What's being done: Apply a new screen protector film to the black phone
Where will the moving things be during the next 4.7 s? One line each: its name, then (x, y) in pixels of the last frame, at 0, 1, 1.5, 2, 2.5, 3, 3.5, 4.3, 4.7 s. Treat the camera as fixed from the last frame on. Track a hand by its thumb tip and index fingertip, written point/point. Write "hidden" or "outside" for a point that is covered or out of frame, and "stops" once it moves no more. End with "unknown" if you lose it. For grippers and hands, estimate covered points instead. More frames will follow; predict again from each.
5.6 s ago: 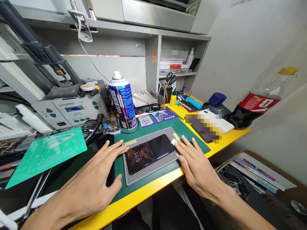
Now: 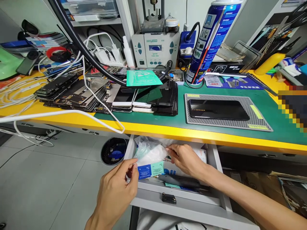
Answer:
white cleaning cloth: hidden hidden hidden (279, 205) (263, 185) (250, 186) (281, 217) (264, 188) (264, 185)
grey desk drawer: (168, 199) (168, 199) (177, 158) (176, 142) (180, 143) stops
plastic bag of wipes with blue-green label: (150, 160) (150, 156) (156, 143) hidden hidden hidden hidden hidden hidden
left hand: (136, 167)/(138, 163) (130, 172)/(136, 169) (152, 166)/(159, 169) (168, 149)/(174, 150) (240, 162)/(262, 173) (231, 171)/(235, 169) (249, 199)/(260, 204) (230, 172)/(249, 189) (227, 180)/(246, 190)

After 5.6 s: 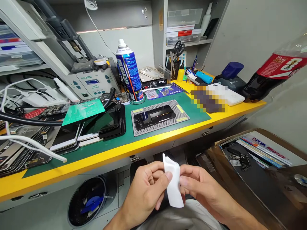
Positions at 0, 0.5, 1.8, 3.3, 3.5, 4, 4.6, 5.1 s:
white cleaning cloth: (173, 181) (175, 191) (170, 169) (150, 101) (146, 58) (127, 43) stops
left hand: (176, 172)/(179, 174) (166, 183)/(177, 192) (157, 169)/(166, 171) (146, 99)/(140, 103) (131, 65)/(130, 69) (127, 52)/(125, 43) (130, 53)/(127, 44) (131, 53)/(127, 44)
right hand: (180, 177)/(173, 185) (181, 178)/(178, 180) (178, 161)/(167, 165) (143, 100)/(143, 107) (138, 53)/(146, 67) (123, 40)/(129, 40) stops

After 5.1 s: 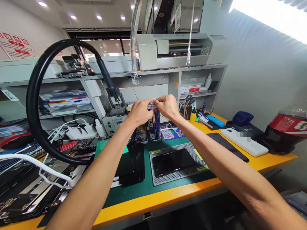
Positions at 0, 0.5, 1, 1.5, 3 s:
white cleaning cloth: (153, 102) (153, 102) (153, 102) (169, 116) (181, 155)
left hand: (157, 108)/(155, 102) (157, 109)/(155, 103) (157, 109)/(155, 103) (157, 109)/(151, 96) (154, 176)/(159, 156)
right hand: (153, 101)/(156, 100) (152, 101)/(155, 99) (152, 100)/(155, 99) (169, 114)/(168, 117) (193, 177)/(180, 158)

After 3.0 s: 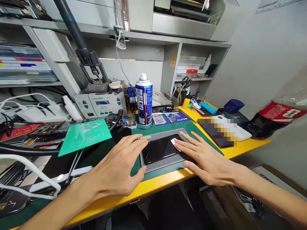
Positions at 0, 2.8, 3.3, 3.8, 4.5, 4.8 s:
white cleaning cloth: (174, 141) (175, 130) (184, 141) (176, 132) (149, 138) (140, 140)
right hand: (185, 163)/(172, 144) (178, 149)/(174, 133) (191, 166)/(183, 142) (181, 150)/(175, 134) (155, 159)/(148, 142) (144, 160)/(138, 143)

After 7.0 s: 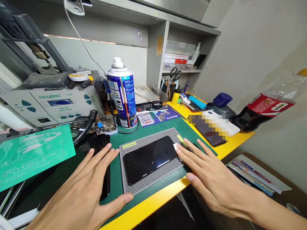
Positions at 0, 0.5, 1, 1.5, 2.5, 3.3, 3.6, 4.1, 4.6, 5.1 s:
white cleaning cloth: (176, 146) (169, 136) (159, 135) (124, 152) (149, 161) (172, 149) (174, 148) (169, 139) (155, 137) (117, 153)
left hand: (127, 194)/(117, 151) (125, 193)/(117, 150) (130, 198)/(113, 153) (130, 194)/(113, 151) (133, 184)/(126, 150) (124, 180)/(122, 143) (124, 181)/(120, 147) (126, 185)/(120, 150) (126, 185)/(117, 150) (122, 185)/(113, 148)
right hand: (190, 174)/(177, 150) (178, 158)/(168, 138) (168, 158)/(159, 139) (133, 184)/(123, 156) (160, 203)/(147, 170) (181, 179)/(170, 155) (182, 178)/(171, 154) (177, 163)/(167, 142) (166, 157)/(155, 140) (126, 180)/(116, 157)

